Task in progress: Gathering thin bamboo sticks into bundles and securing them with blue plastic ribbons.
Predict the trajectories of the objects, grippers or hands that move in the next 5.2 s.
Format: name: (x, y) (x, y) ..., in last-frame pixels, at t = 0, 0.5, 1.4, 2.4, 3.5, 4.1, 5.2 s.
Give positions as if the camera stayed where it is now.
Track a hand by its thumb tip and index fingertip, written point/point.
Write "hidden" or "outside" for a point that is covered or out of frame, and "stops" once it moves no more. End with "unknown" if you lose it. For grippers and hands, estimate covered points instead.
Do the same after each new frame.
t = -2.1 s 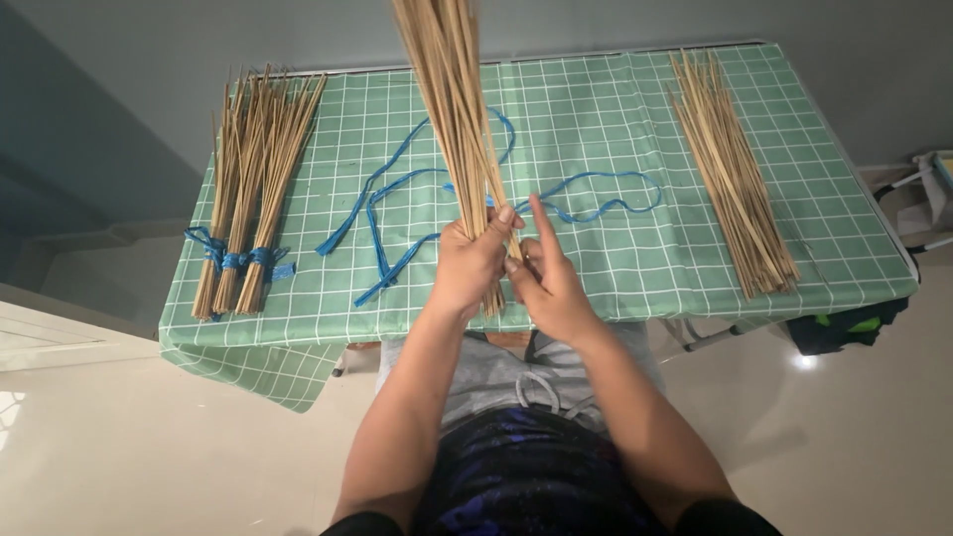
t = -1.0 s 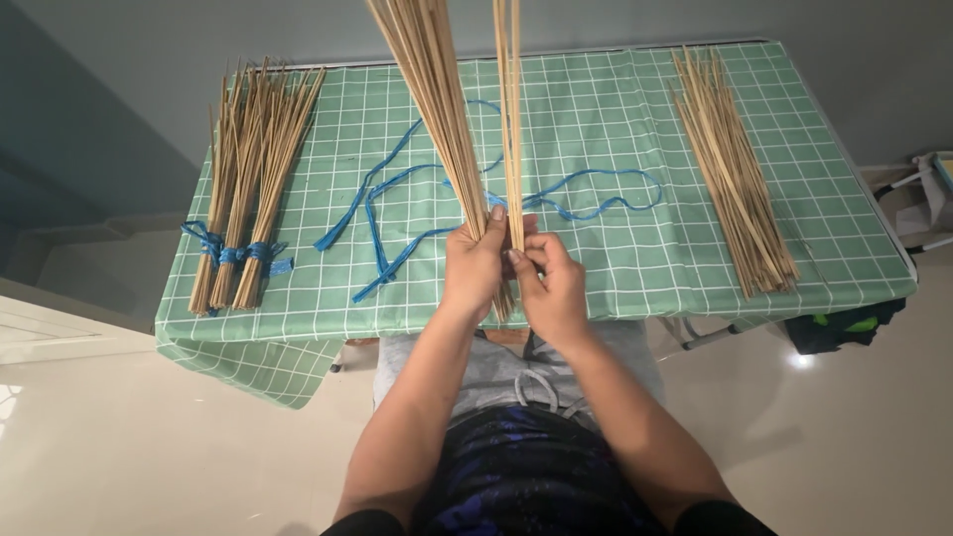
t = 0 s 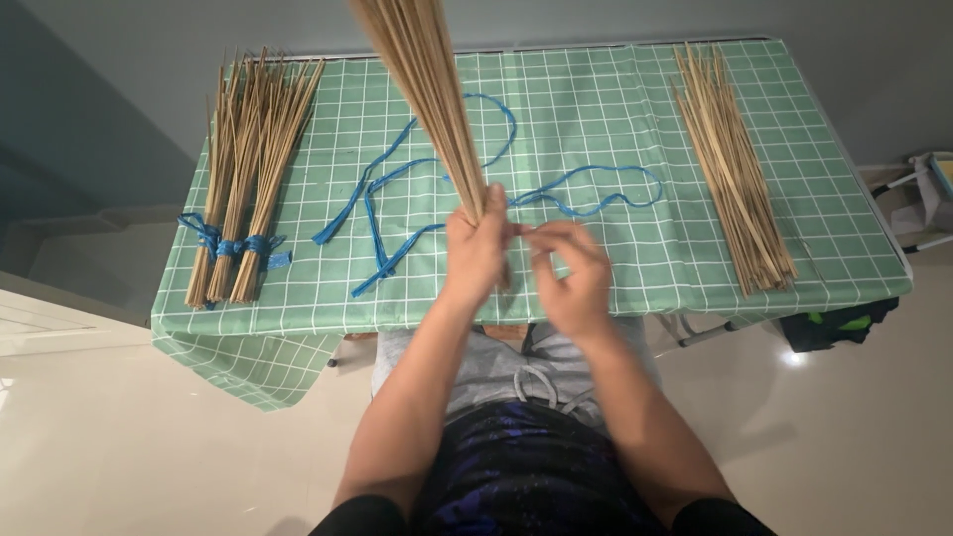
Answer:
bundle of bamboo sticks: (447, 127) (546, 120) (578, 116) (564, 114) (566, 122) (575, 131) (385, 295)
left hand: (496, 184)/(510, 224) (542, 245)/(535, 256) (537, 250)/(523, 254) (536, 263)/(530, 252) (562, 269)/(556, 301) (570, 317)/(556, 291) (496, 300)/(489, 282)
right hand: (536, 247)/(527, 240) (471, 210)/(490, 197) (488, 210)/(488, 200) (495, 202)/(488, 198) (517, 258)/(509, 252) (529, 234)/(523, 269) (536, 272)/(539, 280)

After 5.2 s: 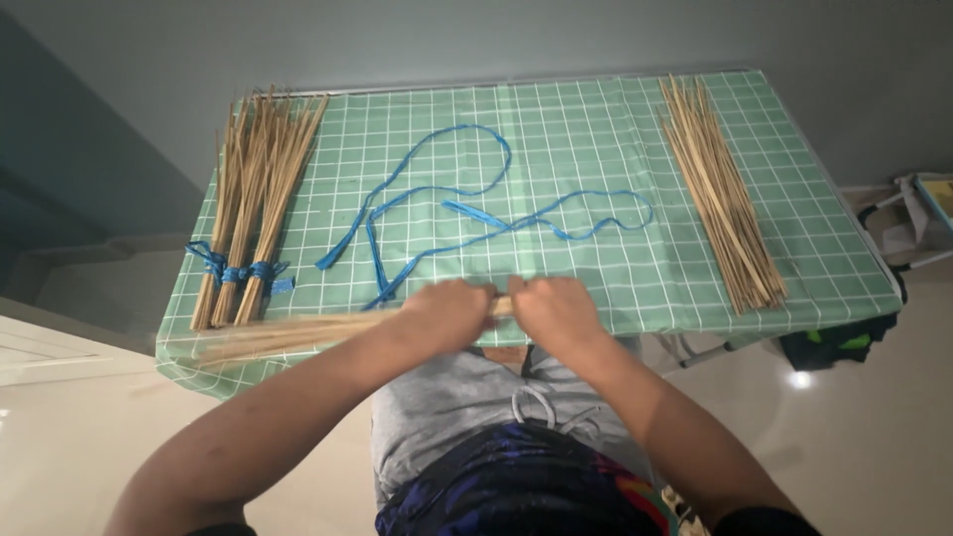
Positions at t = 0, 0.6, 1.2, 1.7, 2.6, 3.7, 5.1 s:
bundle of bamboo sticks: (380, 323) (360, 308) (410, 322) (462, 318) (426, 303) (337, 314) (356, 310)
blue plastic ribbon: (551, 219) (529, 224) (554, 232) (483, 254) (480, 280) (490, 291) (515, 296)
left hand: (487, 325)/(481, 307) (420, 263)/(419, 297) (458, 250)/(466, 296) (515, 261)/(527, 265) (503, 268)/(507, 270) (515, 299)/(508, 263) (512, 271)/(499, 268)
right hand: (526, 296)/(529, 304) (546, 242)/(552, 216) (637, 194)/(627, 184) (535, 258)/(535, 265) (548, 308)/(539, 294) (552, 313)/(552, 317) (514, 264)/(508, 261)

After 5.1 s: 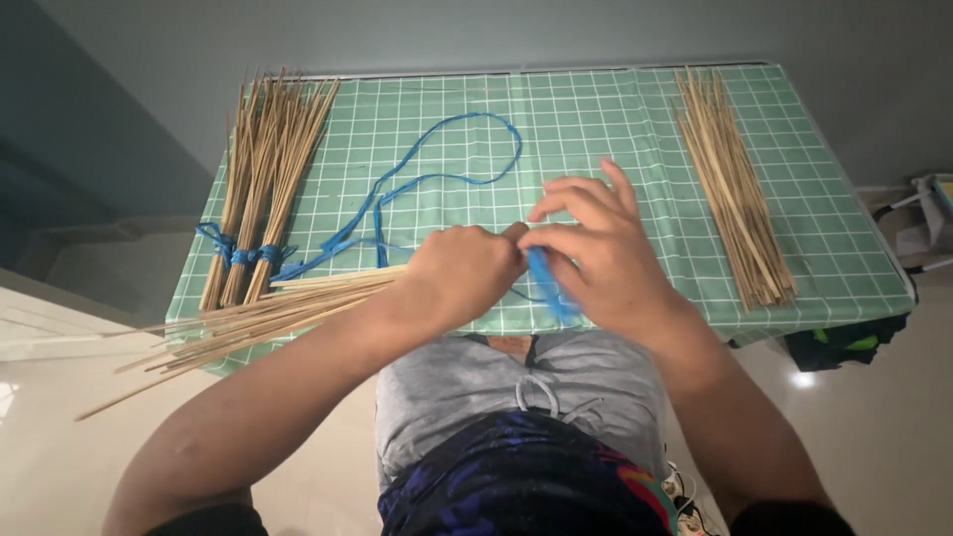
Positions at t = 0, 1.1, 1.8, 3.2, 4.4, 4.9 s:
bundle of bamboo sticks: (365, 290) (491, 275) (488, 296) (372, 286) (413, 283) (328, 269)
blue plastic ribbon: (541, 271) (571, 220) (573, 199) (591, 299) (582, 314) (537, 263)
left hand: (523, 255)/(510, 252) (557, 208)/(553, 252) (549, 184)/(555, 229) (566, 308)/(549, 269) (557, 313)/(532, 282) (507, 263)/(487, 259)
right hand: (527, 247)/(521, 244) (599, 228)/(585, 222) (601, 217)/(646, 177) (598, 247)/(583, 258) (581, 285)/(583, 301) (610, 299)/(600, 299)

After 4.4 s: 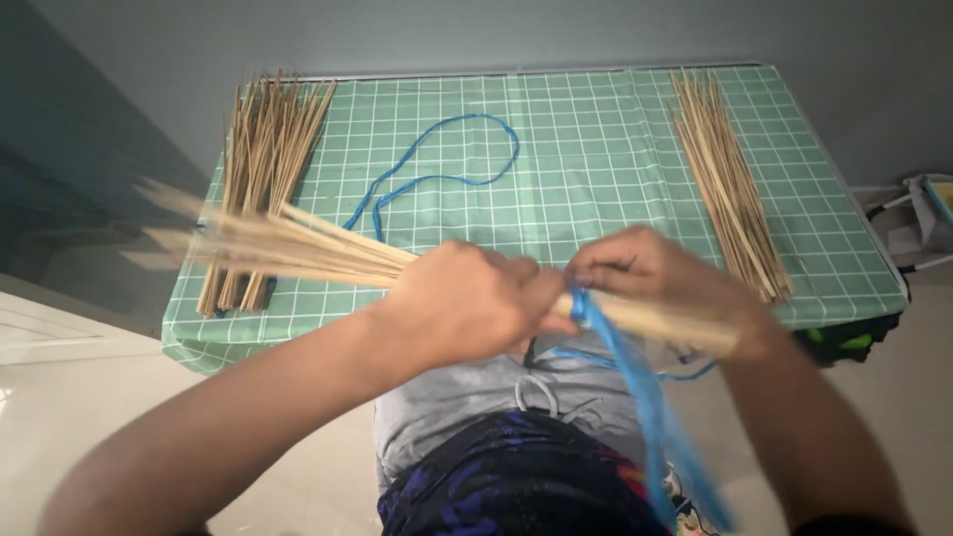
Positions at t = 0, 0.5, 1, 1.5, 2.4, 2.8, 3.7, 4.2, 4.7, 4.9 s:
bundle of bamboo sticks: (417, 275) (331, 262) (427, 267) (338, 282) (424, 297) (337, 272) (441, 299) (430, 287) (473, 346) (468, 346)
blue plastic ribbon: (585, 308) (540, 257) (554, 236) (547, 304) (600, 308) (545, 306) (574, 293) (535, 235) (517, 226) (510, 221)
left hand: (561, 306)/(535, 275) (509, 257)/(489, 254) (545, 257)/(511, 243) (508, 298)/(498, 292) (565, 303)/(543, 282) (504, 299)/(508, 289) (556, 307)/(533, 287) (523, 254)/(519, 233) (524, 236)/(513, 231) (514, 237)/(506, 223)
right hand: (584, 280)/(585, 295) (613, 293)/(602, 293) (570, 291)/(557, 298) (605, 273)/(594, 261) (650, 317)/(598, 297) (621, 290)/(612, 292) (581, 297)/(584, 323) (568, 271)/(570, 280) (587, 200)/(534, 208) (536, 220)/(520, 210)

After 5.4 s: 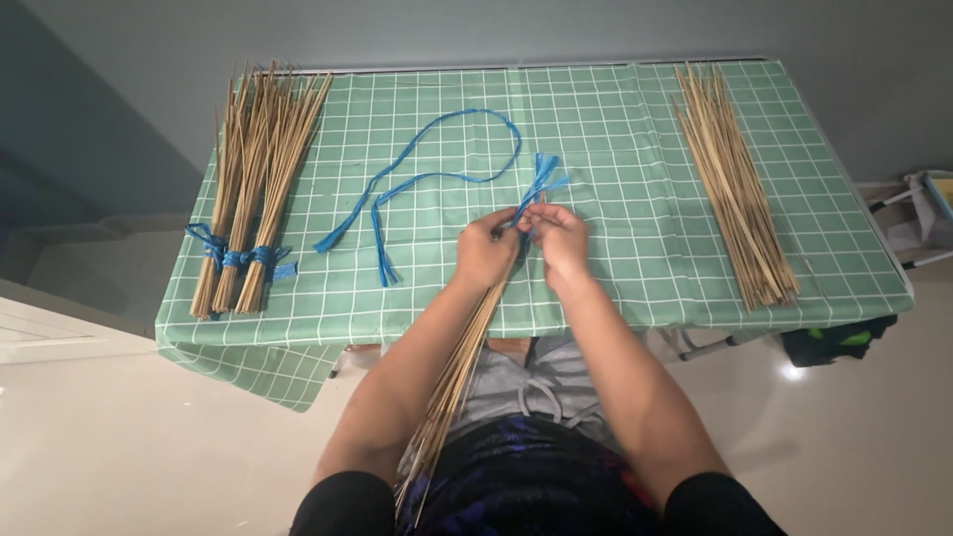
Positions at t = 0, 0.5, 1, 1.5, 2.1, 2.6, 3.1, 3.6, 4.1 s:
blue plastic ribbon: (523, 211) (521, 214) (519, 221) (517, 231) (514, 242) (509, 232) stops
left hand: (510, 234)/(515, 215) (512, 222)/(512, 212) (517, 222)/(515, 213) (520, 224)/(517, 214) (507, 245)/(511, 234) (510, 223)/(515, 233) (509, 221)/(509, 239) (505, 215)/(512, 230) (494, 209)/(494, 225)
right hand: (532, 219)/(531, 209) (528, 219)/(536, 203) (519, 223)/(519, 210) (518, 222)/(517, 211) (523, 221)/(518, 208) (523, 239)/(514, 211) (516, 243)/(511, 223) (518, 233)/(517, 232) (536, 239)/(540, 254)

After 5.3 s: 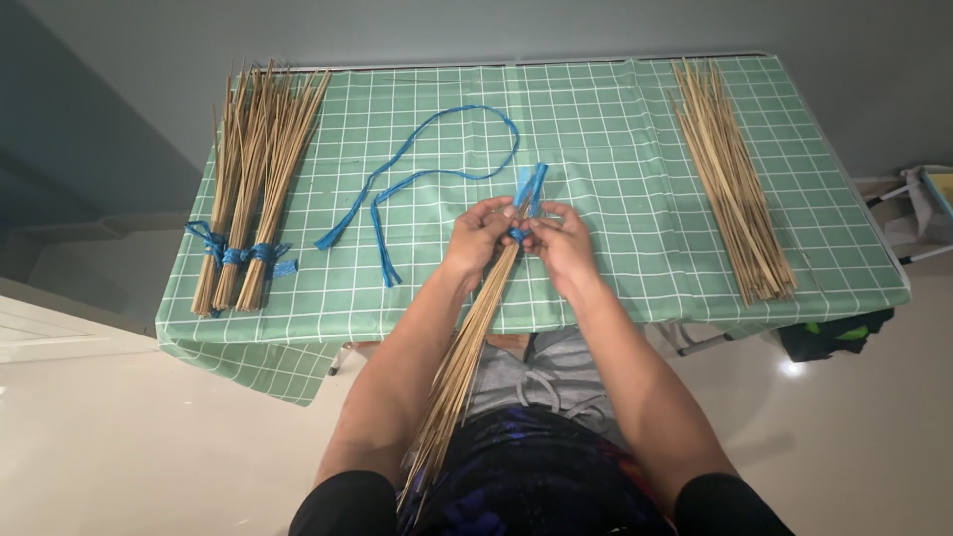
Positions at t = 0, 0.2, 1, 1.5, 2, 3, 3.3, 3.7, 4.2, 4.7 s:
bundle of bamboo sticks: (468, 342) (468, 344) (463, 347) (463, 345) (457, 349) (459, 349) (459, 350) (460, 350) (460, 341) (437, 302)
blue plastic ribbon: (518, 223) (521, 222) (513, 223) (507, 233) (509, 243) (516, 229) (513, 231) (512, 237) (510, 231) (551, 241)
left hand: (510, 210)/(511, 204) (519, 223)/(516, 218) (520, 224)/(516, 223) (516, 215)/(512, 217) (501, 229)/(516, 225) (512, 225)/(506, 241) (512, 224)/(508, 238) (485, 220)/(483, 220) (512, 266)/(482, 227) (515, 289)/(519, 256)
right hand: (532, 222)/(543, 205) (532, 223)/(536, 217) (520, 231)/(513, 214) (516, 213)/(509, 214) (524, 216)/(518, 214) (520, 242)/(519, 227) (525, 235)/(524, 233) (527, 247)/(530, 247) (531, 243)/(531, 229) (571, 200)/(579, 194)

